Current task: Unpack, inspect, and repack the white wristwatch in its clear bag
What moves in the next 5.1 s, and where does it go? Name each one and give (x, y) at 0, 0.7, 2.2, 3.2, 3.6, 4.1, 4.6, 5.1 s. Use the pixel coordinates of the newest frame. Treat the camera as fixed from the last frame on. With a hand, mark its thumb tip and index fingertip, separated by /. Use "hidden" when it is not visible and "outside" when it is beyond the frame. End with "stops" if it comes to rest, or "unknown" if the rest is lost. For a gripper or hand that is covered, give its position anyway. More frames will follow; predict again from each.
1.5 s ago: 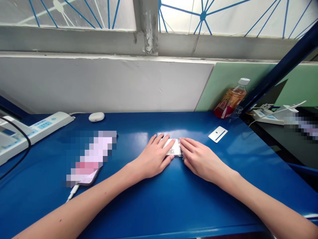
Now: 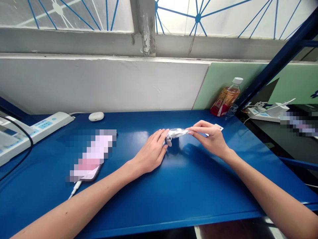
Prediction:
clear plastic bag with white card insert: (177, 133) (177, 146) (176, 147) (173, 142) stops
left hand: (167, 145)/(170, 131) (173, 160)/(174, 133) (173, 164)/(169, 134) (168, 148)/(166, 134) (170, 151)/(164, 134) (168, 154)/(163, 134) (168, 153)/(164, 134) (167, 151)/(168, 135)
right hand: (190, 132)/(186, 131) (185, 131)/(182, 133) (184, 162)/(177, 132) (183, 147)/(178, 131) (183, 149)/(178, 132) stops

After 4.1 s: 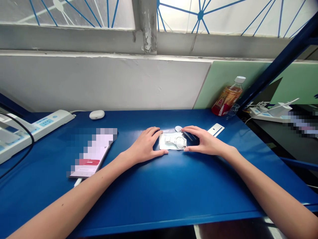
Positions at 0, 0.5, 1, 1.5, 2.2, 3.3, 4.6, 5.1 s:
left hand: (168, 153)/(164, 132) (168, 152)/(164, 133) (167, 150)/(168, 134) (163, 142)/(169, 132) (169, 152)/(167, 133) (170, 153)/(165, 133) (166, 153)/(167, 137) (165, 152)/(167, 136)
right hand: (185, 151)/(180, 130) (184, 151)/(180, 131) (184, 149)/(180, 131) (187, 140)/(181, 135) (185, 152)/(180, 133) (183, 152)/(179, 134) (184, 142)/(177, 136) (185, 144)/(177, 138)

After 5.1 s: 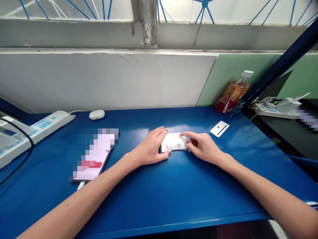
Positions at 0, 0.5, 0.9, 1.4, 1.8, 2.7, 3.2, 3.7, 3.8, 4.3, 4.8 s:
clear plastic bag with white card insert: (174, 141) (174, 142) (174, 141) (173, 140) (175, 140) (174, 142) (175, 143) (180, 145) (180, 146) (171, 141) (171, 141)
white wristwatch: hidden hidden hidden hidden (188, 137) (199, 137) (208, 128) (201, 127) (192, 124) (188, 124) (192, 122)
left hand: (169, 152)/(171, 135) (169, 151)/(170, 135) (167, 151)/(169, 136) (173, 150)/(171, 134) (173, 149)/(171, 135) (174, 152)/(172, 136) (173, 153)/(172, 136) (178, 157)/(174, 132) (177, 155)/(175, 131) (188, 147)/(191, 149) (196, 133)/(206, 143)
right hand: (190, 143)/(180, 137) (190, 140)/(183, 137) (187, 137)/(184, 136) (186, 145)/(182, 135) (191, 142)/(188, 137) (198, 141)/(193, 137) (202, 130)/(205, 128) (195, 108)/(193, 119) (187, 108)/(185, 118) (187, 108)/(176, 115) (192, 103)/(182, 107)

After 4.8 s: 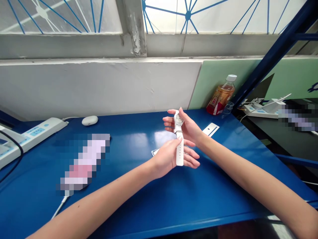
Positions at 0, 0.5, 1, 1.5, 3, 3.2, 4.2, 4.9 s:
white wristwatch: (178, 126) (176, 124) (174, 122) (175, 121) (184, 113) (177, 117) (177, 125) (177, 122)
left hand: (182, 137)/(192, 146) (180, 137)/(190, 148) (179, 135)/(186, 142) (177, 133)/(185, 139) (178, 130)/(184, 129) (179, 129)/(180, 128) (188, 137)/(189, 143) (183, 130)/(185, 139)
right hand: (178, 107)/(168, 112) (175, 112)/(162, 115) (178, 110)/(161, 116) (178, 112)/(165, 113) (187, 104)/(177, 102) (179, 108)/(177, 109) (179, 110)/(167, 114) (180, 111)/(170, 111)

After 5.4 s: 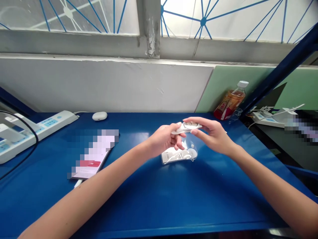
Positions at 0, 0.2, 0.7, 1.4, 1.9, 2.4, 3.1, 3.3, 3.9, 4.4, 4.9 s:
clear plastic bag with white card insert: (176, 155) (176, 155) (176, 155) (180, 148) (180, 146) stops
white wristwatch: (189, 126) (193, 140) (194, 141) (199, 142) (192, 144) hidden hidden hidden hidden hidden hidden
left hand: (181, 123)/(185, 137) (190, 129)/(191, 150) (185, 127)/(187, 150) (182, 158)/(179, 145) (182, 156)/(178, 145) (182, 156)/(178, 145) (183, 153)/(180, 136) stops
right hand: (191, 131)/(184, 123) (199, 136)/(193, 138) (194, 144)/(193, 140) (201, 138)/(205, 145) (195, 143)/(193, 137) (191, 146)/(189, 144) (196, 142)/(188, 133) (200, 138)/(194, 132) (191, 148)/(186, 142) (191, 151)/(183, 143) (187, 172)/(182, 141)

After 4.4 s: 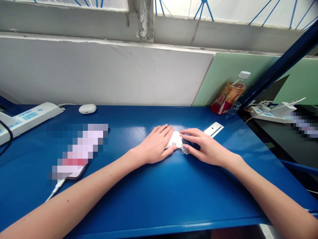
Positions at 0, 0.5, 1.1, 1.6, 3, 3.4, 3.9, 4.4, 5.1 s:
clear plastic bag with white card insert: (174, 140) (175, 140) (175, 140) (179, 141) (182, 147) (181, 145) (179, 142) stops
left hand: (177, 148)/(176, 132) (177, 147)/(176, 132) (179, 149)/(176, 132) (180, 150)/(183, 134) (181, 166)/(184, 131) (181, 163)/(180, 132) (180, 155)/(177, 132) (178, 159)/(176, 129) (177, 158)/(177, 131)
right hand: (185, 147)/(177, 138) (180, 169)/(176, 137) (183, 144)/(177, 138) (189, 137)/(183, 131) (188, 131)/(185, 133) (187, 149)/(182, 129) unknown

